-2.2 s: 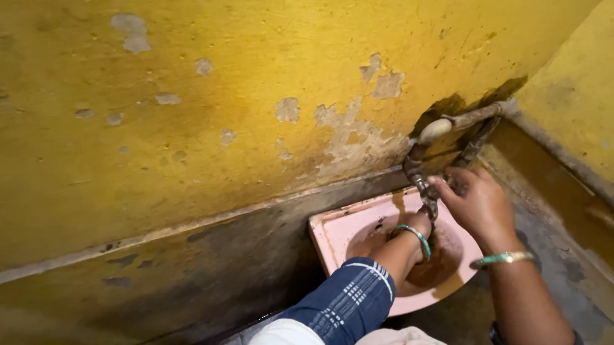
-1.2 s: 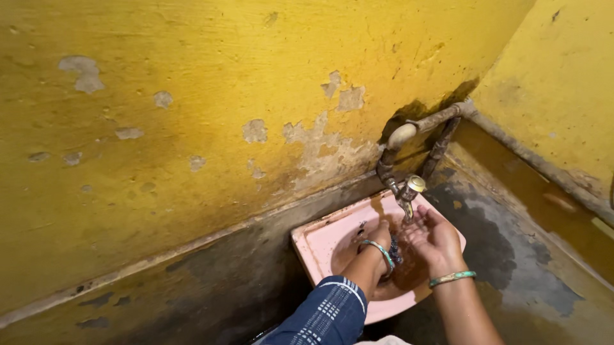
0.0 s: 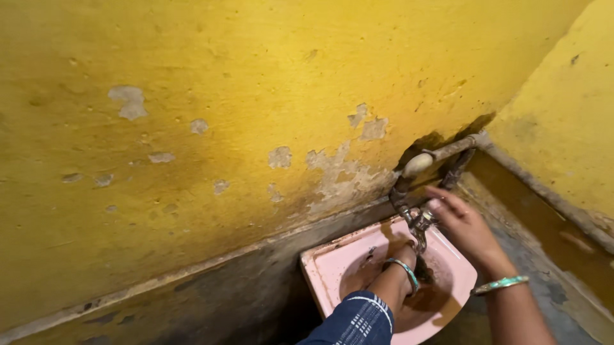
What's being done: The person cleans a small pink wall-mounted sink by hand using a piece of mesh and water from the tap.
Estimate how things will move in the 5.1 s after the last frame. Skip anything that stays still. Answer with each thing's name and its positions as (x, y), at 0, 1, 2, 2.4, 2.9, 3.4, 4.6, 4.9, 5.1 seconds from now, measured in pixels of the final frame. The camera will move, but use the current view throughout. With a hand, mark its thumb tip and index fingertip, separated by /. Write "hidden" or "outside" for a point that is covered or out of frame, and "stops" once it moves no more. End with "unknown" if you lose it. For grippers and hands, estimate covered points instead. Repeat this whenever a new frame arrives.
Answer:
dark steel mesh scrubber: (423, 268) (423, 262) (420, 268) (416, 262) (422, 271) hidden (436, 266) (439, 271) (429, 268)
round metal tap knob: (428, 215) (422, 213) (417, 214) (434, 212) (434, 212) (434, 212) (438, 206) (440, 211) (429, 212)
left hand: (412, 241)/(422, 252) (430, 207)/(445, 218) (412, 229)/(423, 243) (404, 227)/(403, 242) (412, 223)/(410, 238) (432, 233)/(413, 224) (441, 220)/(434, 196) (436, 229)/(435, 202) (404, 228)/(406, 210)
right hand: (434, 207)/(426, 193) (416, 204)/(427, 201) (412, 205)/(423, 207) (458, 225)/(452, 223) (422, 254)/(418, 251) (428, 249)/(423, 239) (442, 246)/(435, 244) (445, 252)/(438, 249) (431, 261)/(427, 254)

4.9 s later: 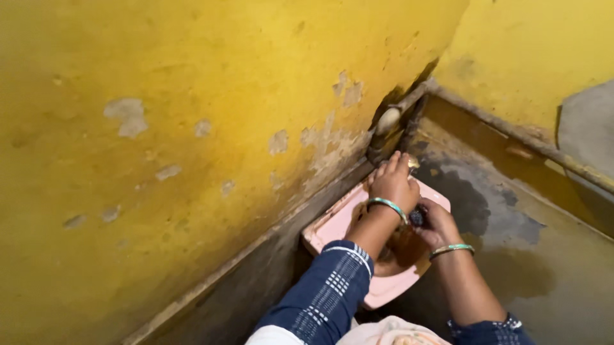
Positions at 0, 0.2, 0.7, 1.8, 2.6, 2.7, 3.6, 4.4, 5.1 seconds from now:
dark steel mesh scrubber: (416, 218) (407, 218) (377, 221) (351, 268) hidden hidden (356, 271) (355, 259) (350, 268)
left hand: (411, 180)/(404, 155) (381, 187)/(379, 170) (350, 224)/(350, 209) (346, 216)/(347, 228) (345, 218)/(344, 213) (346, 218)/(346, 215) (365, 225)/(350, 208) (362, 220)/(348, 210) (349, 211)/(348, 208)
right hand: (418, 199)/(411, 198) (408, 211)/(403, 205) (377, 216)/(374, 215) (347, 253)/(344, 248) (343, 248)/(336, 235) (345, 247)/(339, 239) (350, 257)/(348, 252) (349, 235)/(348, 238) (342, 258)/(340, 250)

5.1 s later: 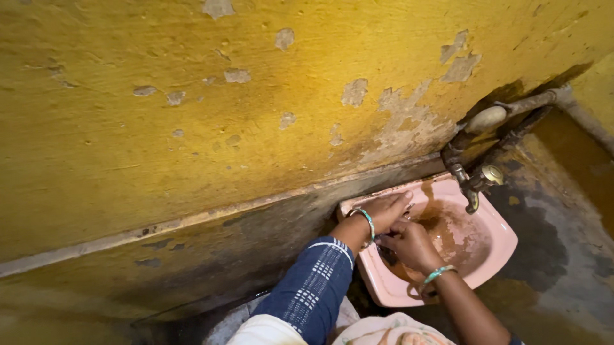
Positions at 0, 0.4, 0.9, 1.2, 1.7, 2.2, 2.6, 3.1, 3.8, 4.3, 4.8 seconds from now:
dark steel mesh scrubber: (386, 251) (385, 251) (385, 250) (384, 246) (385, 249) (399, 223) hidden hidden hidden (405, 228) hidden
right hand: (382, 239)/(382, 231) (381, 239)/(380, 229) (381, 234)/(382, 224) (383, 230)/(384, 226) (380, 234)/(380, 229) (395, 222)/(395, 217) (390, 221)/(390, 212) (403, 213)/(405, 207) (392, 224)/(395, 221) (411, 210)/(416, 209) (393, 232)/(394, 224)

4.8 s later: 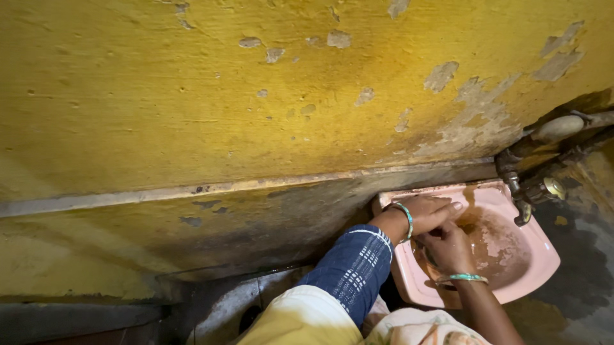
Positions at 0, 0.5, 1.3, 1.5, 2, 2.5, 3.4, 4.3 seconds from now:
right hand: (422, 236)/(424, 229) (426, 227)/(431, 230) (427, 226)/(433, 226) (431, 223)/(436, 224) (431, 226)/(436, 226) (424, 232)/(429, 231) (458, 228)/(459, 221) (426, 217)/(431, 211)

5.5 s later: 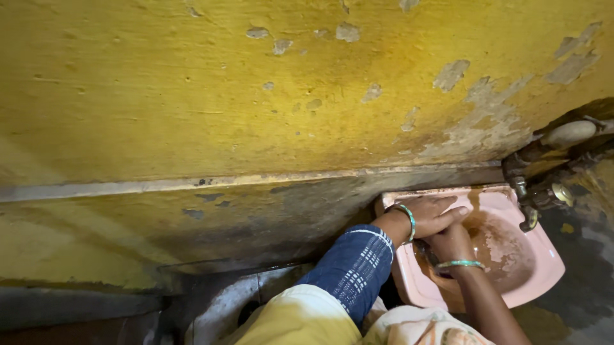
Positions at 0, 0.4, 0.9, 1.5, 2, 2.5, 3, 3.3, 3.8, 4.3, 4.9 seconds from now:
dark steel mesh scrubber: (423, 249) (422, 249) (450, 231) (447, 206) (451, 208) (454, 210) (458, 212) (461, 216) (451, 224) (441, 232) hidden
left hand: (465, 213)/(455, 194) (463, 213)/(452, 198) (463, 214)/(456, 197) (459, 216)/(447, 193) (462, 225)/(457, 199) (466, 227)/(459, 197) (461, 229)/(450, 202) (466, 237)/(452, 195) (466, 226)/(449, 190) (450, 202)/(444, 204) (449, 203)/(446, 203)
right hand: (429, 227)/(433, 223) (423, 229)/(424, 226) (456, 216)/(450, 213) (446, 209)/(441, 209) (449, 217)/(446, 206) (431, 238)/(430, 225) (454, 217)/(459, 203) (450, 215)/(457, 206) (442, 233)/(443, 223) (442, 233)/(439, 224) (414, 246)/(413, 237)

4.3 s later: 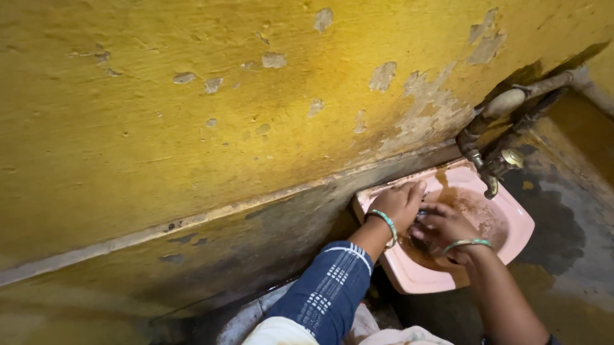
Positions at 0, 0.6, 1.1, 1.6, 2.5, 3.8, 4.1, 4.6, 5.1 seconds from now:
dark steel mesh scrubber: (421, 215) hidden hidden (398, 232) (400, 238) (410, 243) (411, 239) (403, 241) (403, 244)
left hand: (422, 186)/(418, 189) (422, 187)/(420, 187) (423, 190)/(421, 191) (397, 216)/(400, 215) (410, 224)/(415, 217) (416, 213)/(417, 207) (415, 209)/(415, 204) stops
right hand: (423, 216)/(418, 208) (400, 234)/(397, 226) (398, 234)/(394, 224) (403, 236)/(399, 228) (409, 244)/(403, 234) (418, 251)/(413, 242) (415, 242)/(411, 232) (410, 251)/(406, 244) (408, 250)/(406, 244)

